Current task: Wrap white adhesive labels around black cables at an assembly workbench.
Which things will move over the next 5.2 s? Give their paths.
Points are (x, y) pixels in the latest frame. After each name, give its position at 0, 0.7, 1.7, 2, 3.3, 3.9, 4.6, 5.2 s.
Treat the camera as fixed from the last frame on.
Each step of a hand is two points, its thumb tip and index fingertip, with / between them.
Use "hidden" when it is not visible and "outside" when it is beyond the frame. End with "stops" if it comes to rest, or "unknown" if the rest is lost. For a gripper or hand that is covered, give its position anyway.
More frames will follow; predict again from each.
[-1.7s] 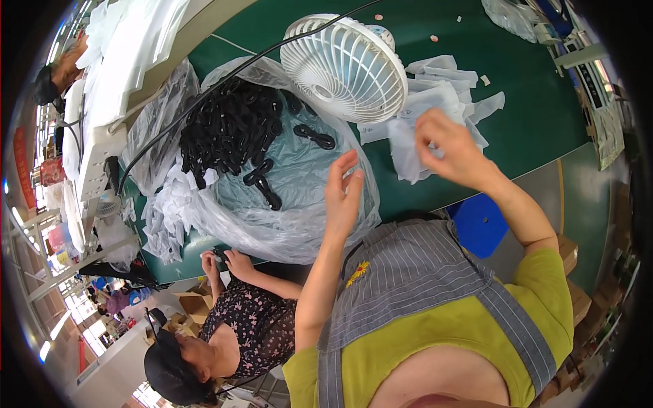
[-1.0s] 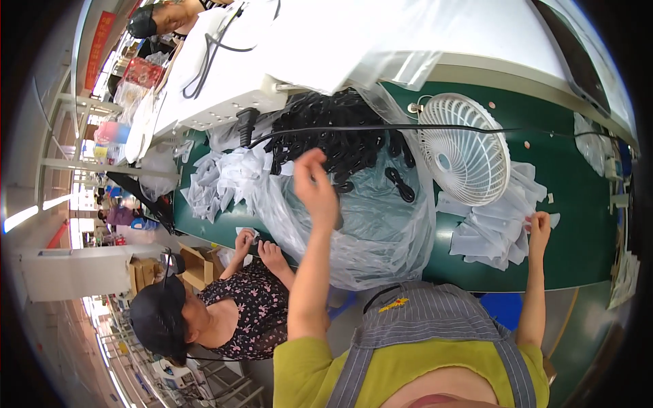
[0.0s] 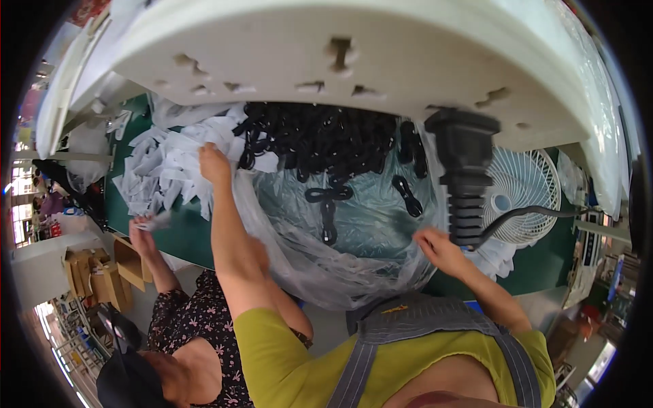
coiled black cable: (407, 196) (424, 220) (419, 236) (430, 250) (429, 243) hidden hidden hidden
white plastic sleeve: hidden (384, 212) (385, 233) (384, 234) (427, 236) (473, 244) hidden hidden
white plastic sleeve: hidden (408, 233) hidden hidden (431, 257) (431, 257) (401, 242) (423, 240)
white plastic sleeve: hidden hidden hidden hidden (286, 167) (275, 160) (356, 239) (401, 245)
left hand: (218, 147)/(211, 145) (372, 249)/(377, 235) (400, 229)/(403, 223) (416, 236)/(422, 230) (418, 226)/(420, 225) (272, 173)/(271, 157) (363, 241)/(364, 236) (399, 248)/(400, 241)
right hand: (420, 240)/(418, 235) (423, 227)/(428, 214) (433, 240)/(426, 227) (428, 250)/(433, 234) (438, 249)/(443, 242) (490, 248)/(494, 247) (402, 234)/(398, 221) (404, 198)/(406, 191)

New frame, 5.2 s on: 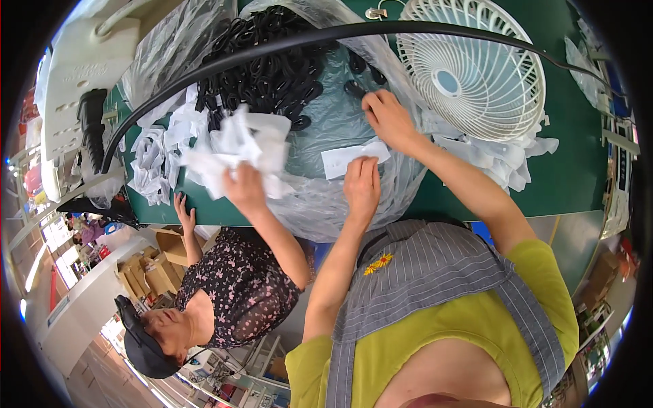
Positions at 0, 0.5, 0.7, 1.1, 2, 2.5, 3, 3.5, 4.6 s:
white plastic sleeve: (344, 160) (349, 164) (346, 165) (351, 165) (373, 178) (377, 180) (377, 163) (403, 159) hidden
coiled black cable: (356, 91) (410, 152) (404, 143) (395, 154) (414, 165) (407, 169) (404, 164) (411, 160) hidden
left hand: (377, 165)/(376, 157) (374, 155)/(372, 151) (373, 150)/(371, 146) (371, 155)/(371, 152) (370, 165)/(371, 159) (374, 168)/(375, 160) (378, 167)/(378, 163) (390, 169)/(391, 163) (375, 153)/(373, 150)
right hand: (371, 111)/(370, 103) (423, 162)/(420, 144) (420, 155)/(413, 137) (414, 157)/(403, 147) (424, 170)/(423, 156) (413, 172)/(412, 167) (410, 162)/(407, 161) (411, 175)/(409, 143) (389, 82)/(384, 69)

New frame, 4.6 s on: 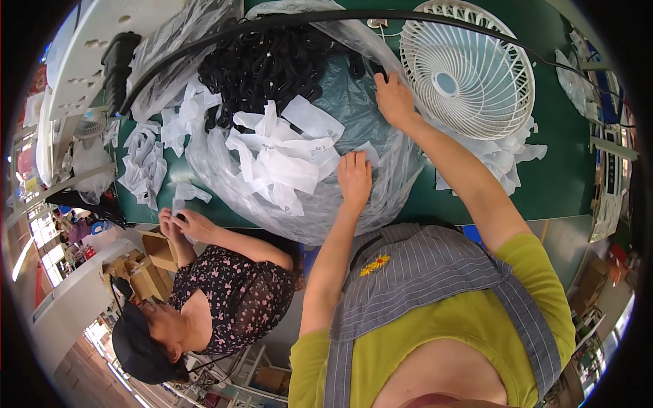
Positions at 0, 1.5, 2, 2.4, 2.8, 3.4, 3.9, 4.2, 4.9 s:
white plastic sleeve: (364, 154) (410, 162) (407, 163) (407, 162) (465, 156) hidden hidden hidden hidden
coiled black cable: (377, 71) (414, 177) (411, 167) (409, 164) hidden hidden hidden hidden hidden
coiled black cable: (356, 66) (356, 66) (356, 66) (356, 66) (356, 66) (353, 66) (375, 118) (398, 161) (385, 166)
white plastic sleeve: (329, 163) (329, 163) (329, 163) (329, 163) (352, 143) (343, 145) (346, 164) (349, 165) (346, 170)
left hand: (367, 158)/(366, 155) (414, 170)/(414, 165) (398, 167)/(396, 163) (402, 162)/(397, 158) (372, 149)/(369, 143) (349, 154)/(349, 147) (367, 171)/(363, 158) (365, 169)/(361, 160) (361, 165)/(361, 159)
right hand: (383, 89)/(378, 77) (412, 186)/(411, 142) (412, 177)/(408, 152) (415, 160)/(414, 154) (495, 152)/(492, 149) (350, 93)/(345, 75) (389, 131)/(389, 116) (413, 172)/(407, 158) (412, 173)/(400, 162)

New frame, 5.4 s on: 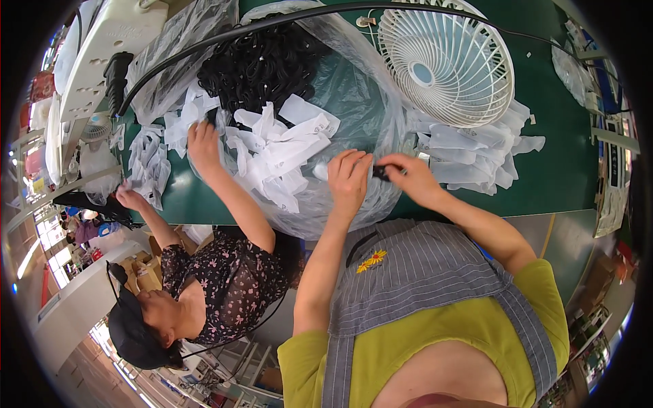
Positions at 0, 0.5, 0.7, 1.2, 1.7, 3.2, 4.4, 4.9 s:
white plastic sleeve: (326, 171) (391, 156) (397, 151) (456, 141) hidden hidden hidden hidden
white plastic sleeve: (308, 113) (308, 113) (308, 113) (317, 117) (340, 140) (374, 144) hidden hidden
coiled black cable: hidden hidden hidden hidden (311, 85) (391, 141) hidden hidden
coiled black cable: hidden hidden hidden hidden hidden (314, 105) (314, 107) (368, 113)
white plastic sleeve: hidden hidden hidden hidden (313, 135) (313, 135) (342, 136) (347, 146)
left hand: (367, 162)/(368, 154) (378, 148)/(378, 141) (388, 149)/(389, 139) (310, 112)/(299, 112) (338, 154)/(341, 148) (362, 148)/(360, 142) (327, 136)/(325, 129) (336, 144)/(337, 132)
right hand: (388, 168)/(381, 161) (384, 162)/(382, 138) (401, 149)/(401, 139) (494, 145)/(492, 135) (314, 95)/(305, 82) (395, 165)/(388, 129) (346, 112)/(338, 98) (386, 134)/(388, 116)

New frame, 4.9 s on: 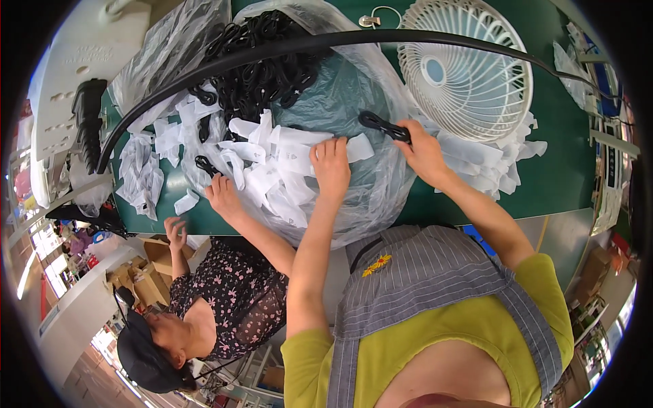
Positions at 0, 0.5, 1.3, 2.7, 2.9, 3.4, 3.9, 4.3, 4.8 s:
coiled black cable: (385, 126) (396, 145) (448, 165) hidden hidden hidden hidden hidden hidden
white plastic sleeve: (351, 150) (333, 161) (431, 158) hidden hidden hidden hidden hidden hidden
coiled black cable: hidden hidden hidden (407, 150) (409, 144) (402, 154) (400, 150) (402, 151) (397, 160)
white plastic sleeve: hidden hidden hidden (355, 152) (347, 156) (347, 159) (348, 158) (344, 153) (347, 139)
left hand: (344, 152)/(345, 139) (359, 149)/(358, 144) (424, 175)/(430, 166) (364, 159)/(360, 150) (375, 150)/(373, 143) (369, 156)/(367, 151) (370, 150)/(370, 146) stops
right hand: (397, 143)/(399, 124) (411, 153)/(404, 137) (439, 161)/(443, 152) (422, 167)/(419, 162) (424, 160)/(420, 146) (426, 160)/(415, 147) (424, 157)/(413, 143) (424, 155)/(415, 141) (421, 166)/(411, 153)

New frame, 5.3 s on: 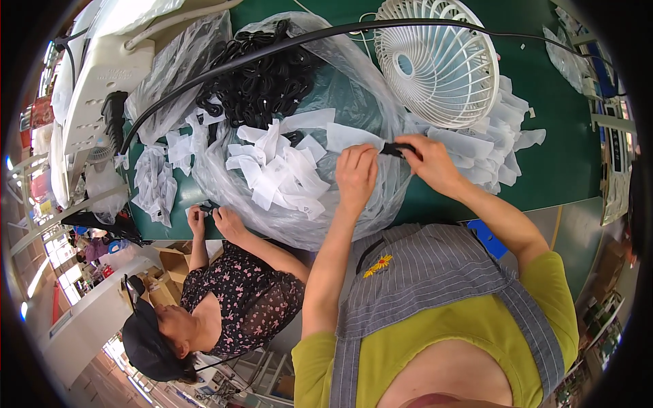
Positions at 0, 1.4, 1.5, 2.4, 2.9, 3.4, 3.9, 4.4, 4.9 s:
coiled black cable: hidden (324, 90) (322, 99) (387, 165) (392, 156) (409, 163) hidden hidden hidden
white plastic sleeve: hidden (346, 163) (344, 161) (342, 160) (357, 144) (384, 153) hidden hidden hidden
white plastic sleeve: hidden hidden hidden hidden hidden hidden (308, 184) (337, 169) (335, 169)
coiled black cable: hidden hidden hidden hidden hidden hidden hidden (329, 97) (376, 158)
coiled black cable: hidden hidden hidden hidden hidden hidden hidden (319, 88) (335, 87)
left hand: (372, 156)/(373, 150) (365, 168)/(362, 159) (361, 166)/(360, 156) (356, 161)/(355, 159) (365, 170)/(366, 163) (399, 170)/(401, 160) (313, 176)/(314, 169) (358, 169)/(355, 157) (355, 168)/(355, 165)
right hand: (402, 154)/(396, 142) (322, 103)/(314, 95) (328, 105)/(320, 97) (402, 172)/(399, 160) (390, 168)/(386, 157) (403, 167)/(394, 146) (402, 152)/(391, 143) (324, 109)/(320, 105) (390, 161)/(382, 149)

